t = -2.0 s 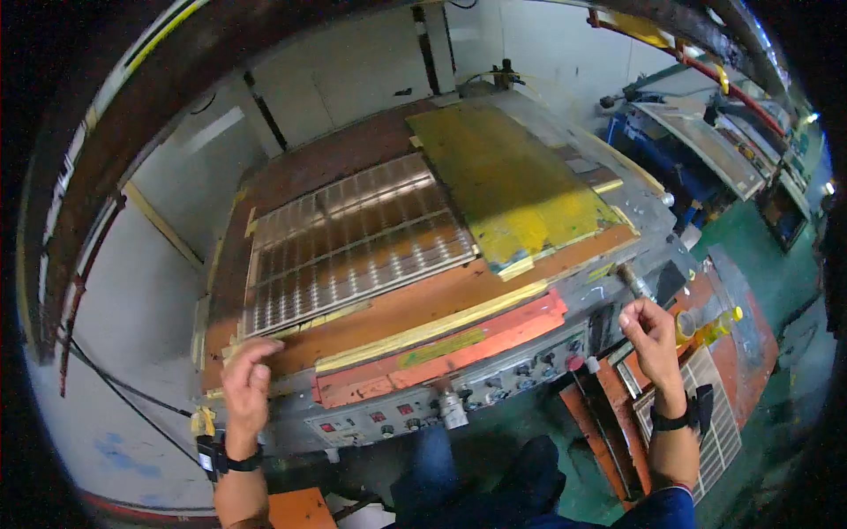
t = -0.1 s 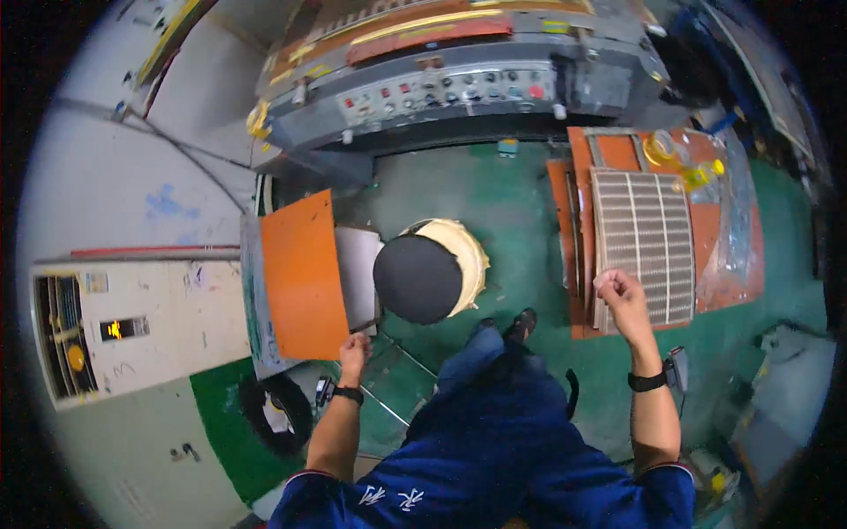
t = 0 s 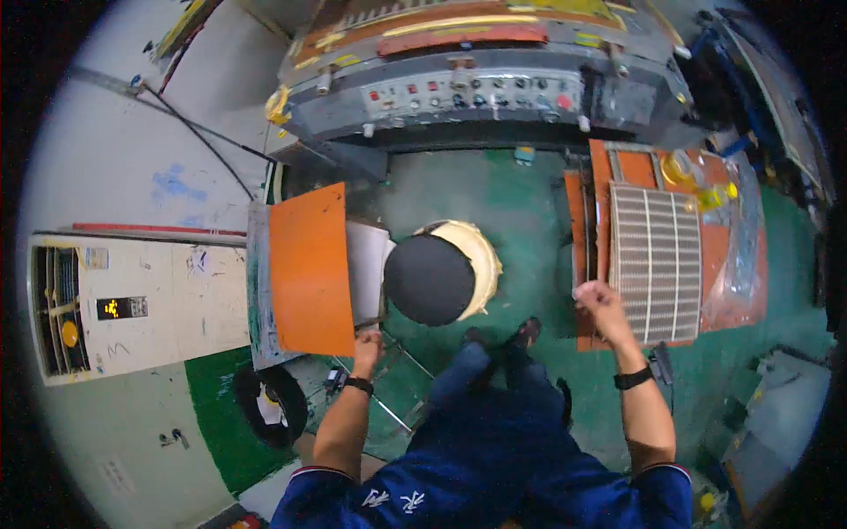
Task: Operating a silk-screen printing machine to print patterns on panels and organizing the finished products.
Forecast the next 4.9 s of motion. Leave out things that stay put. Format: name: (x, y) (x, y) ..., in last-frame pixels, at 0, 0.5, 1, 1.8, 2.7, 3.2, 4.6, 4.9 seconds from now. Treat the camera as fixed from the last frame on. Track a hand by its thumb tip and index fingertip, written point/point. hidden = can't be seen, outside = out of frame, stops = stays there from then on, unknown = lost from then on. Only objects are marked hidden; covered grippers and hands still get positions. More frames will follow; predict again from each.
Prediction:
round stool with black cushion: (434, 278) (422, 275) (439, 265) (422, 180) stops
white paper sheet: (368, 270) (368, 270) (368, 270) (368, 270) (365, 262) (367, 260) (347, 104) (430, 19)
left hand: (378, 333)/(380, 337) (404, 297)/(389, 292) (418, 279)/(406, 266) (406, 204)/(393, 199) (372, 265)/(360, 268) (365, 265)/(366, 267) (285, 80)/(292, 75) (330, 22)/(330, 22)
right hand: (578, 293)/(577, 295) (457, 283)/(468, 279) (479, 262)/(494, 251) (459, 174)/(472, 164) (451, 184)/(446, 172) (450, 183)/(446, 172) (461, 109)/(467, 98) outside

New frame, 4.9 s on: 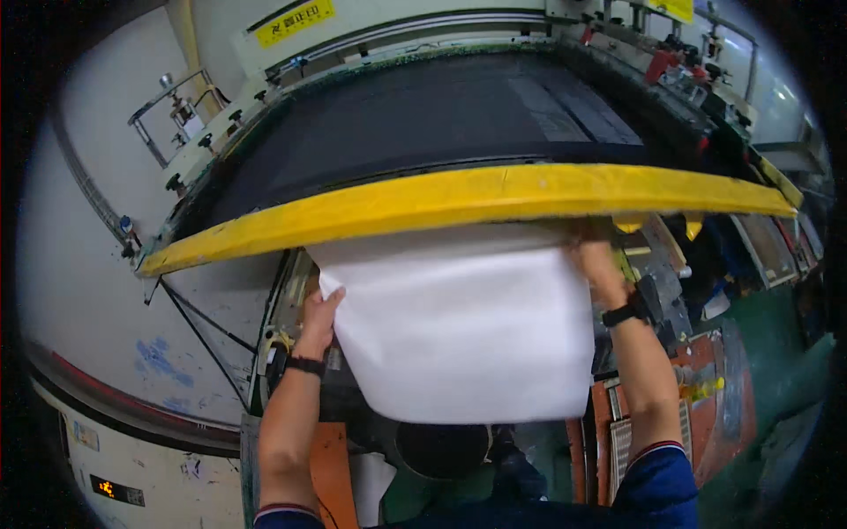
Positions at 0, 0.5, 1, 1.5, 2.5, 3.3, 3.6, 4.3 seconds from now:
white paper sheet: (461, 324) hidden hidden hidden hidden (426, 251) stops
left hand: (343, 290)/(341, 284) (356, 235)/(354, 232) (357, 251)/(353, 243) (353, 263)/(348, 252) (333, 301)/(329, 283) (311, 338)/(308, 320) (298, 439)/(299, 431) (301, 496)/(304, 495)
right hand: (568, 244)/(572, 241) (531, 277)/(536, 268) (522, 287)/(529, 275) (523, 287)/(530, 273) (522, 289)/(529, 268) (463, 370)/(467, 363) (411, 387)/(418, 388) (411, 371)/(421, 380)

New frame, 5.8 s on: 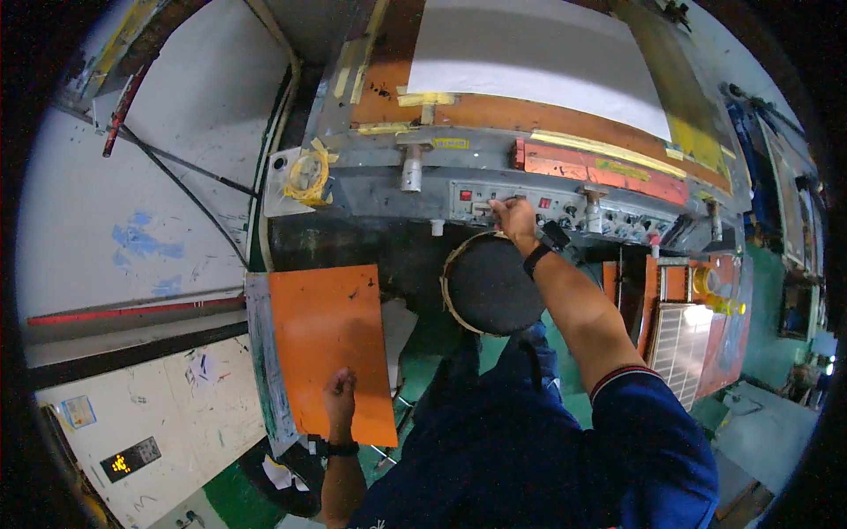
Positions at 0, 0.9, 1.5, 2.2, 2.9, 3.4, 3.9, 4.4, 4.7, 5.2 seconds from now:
left hand: (349, 375)/(353, 377) (381, 322)/(383, 325) (393, 344)/(393, 343) (393, 340)/(390, 334) (403, 343)/(403, 342) (407, 335)/(409, 333) (393, 360)/(396, 358) (399, 422)/(402, 424) (428, 454)/(429, 452) (433, 450)/(429, 446)
right hand: (490, 202)/(496, 215) (616, 232)/(614, 242) (603, 219)/(595, 232) (635, 233)/(628, 238) (587, 235)/(584, 233) (607, 241)/(621, 232) (580, 281)/(580, 279) (605, 242)/(617, 231) stops

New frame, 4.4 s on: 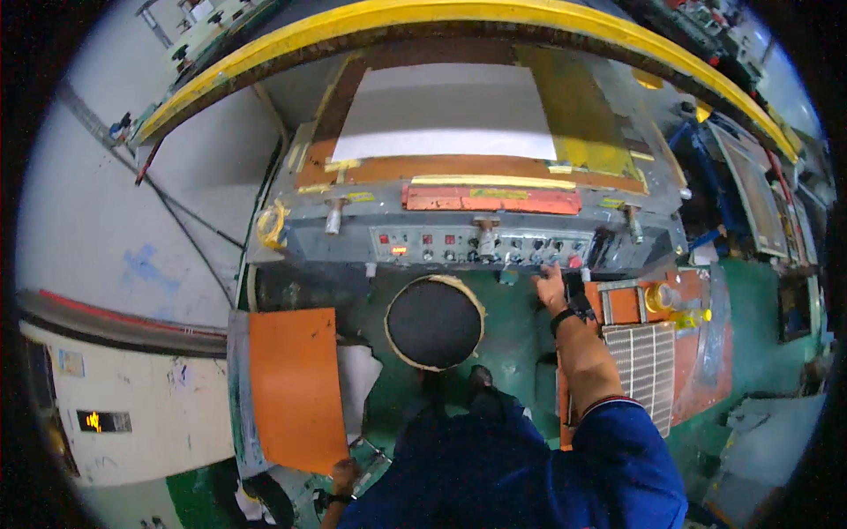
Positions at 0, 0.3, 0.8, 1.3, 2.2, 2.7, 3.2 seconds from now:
slotted metal rack: (367, 469) (367, 469) (367, 469) (367, 469) (381, 498) (363, 520) outside
left hand: (350, 455)/(354, 458) (373, 483)/(375, 483) (380, 481)/(377, 478) (407, 510)/(411, 508) (401, 501)/(398, 501) outside outside
right hand: (530, 278)/(544, 266) (526, 276)/(538, 264) (529, 276)/(540, 262) (520, 315)/(520, 312) (465, 428)/(469, 410) (437, 437)/(437, 420) (366, 470)/(357, 459)

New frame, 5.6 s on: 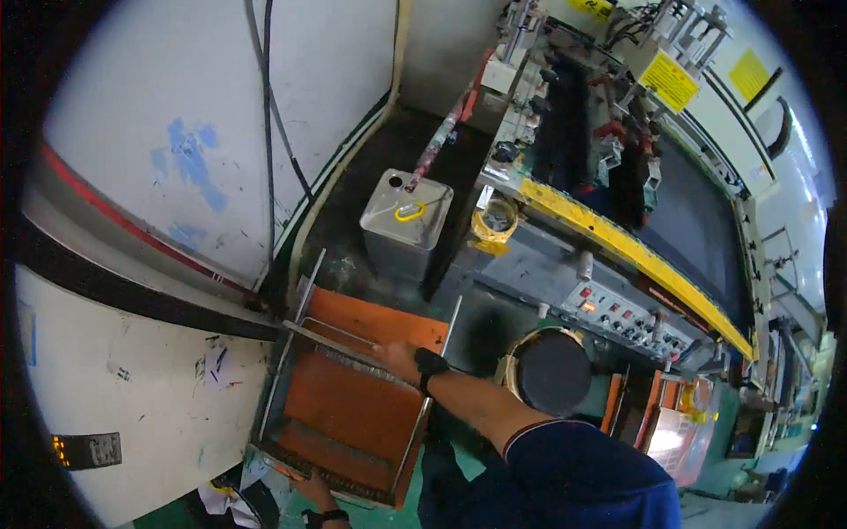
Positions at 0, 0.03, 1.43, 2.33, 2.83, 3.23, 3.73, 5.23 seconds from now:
slotted metal rack: (355, 397) (355, 395) (364, 394) (359, 396) (369, 407) stops
grid-patterned panel: (678, 443) (678, 443) (678, 443) (678, 443) (678, 443) (663, 468) (662, 466) (621, 453)
left hand: (315, 466)/(298, 467) (311, 468)/(295, 467) (310, 413)/(306, 421) (333, 414)/(337, 418) (497, 386)/(496, 391) (617, 432)/(612, 433) (661, 415)/(662, 402) (535, 507)/(532, 493)
right hand: (381, 347)/(390, 353) (377, 348)/(385, 354) (406, 386)/(408, 365) (435, 379)/(435, 355) (593, 453)/(596, 444) (606, 511)/(604, 509) (622, 505)/(617, 506) (676, 464)/(677, 456)

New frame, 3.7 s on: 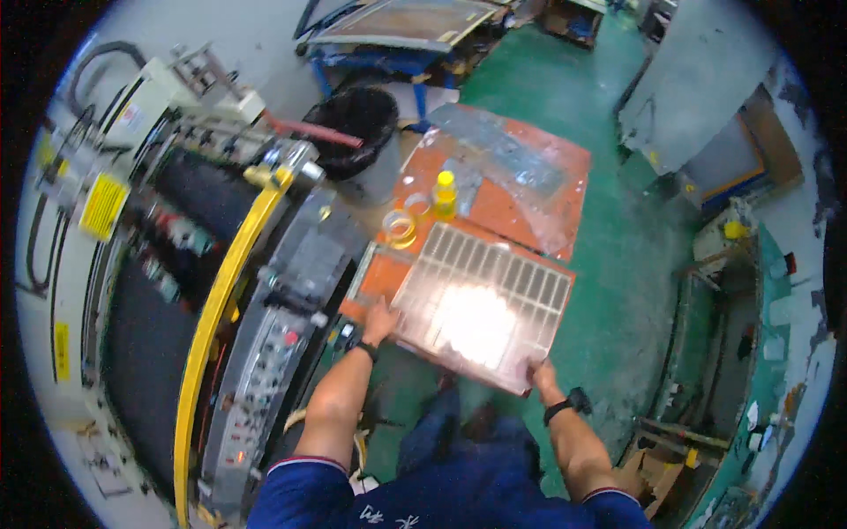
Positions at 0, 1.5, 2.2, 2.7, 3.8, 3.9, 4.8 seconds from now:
grid-patterned panel: (479, 307) (352, 506) outside outside outside outside outside
left hand: (395, 311)/(382, 300) outside outside outside outside outside outside
right hand: (528, 360)/(532, 357) (395, 433)/(386, 422) outside outside outside outside outside

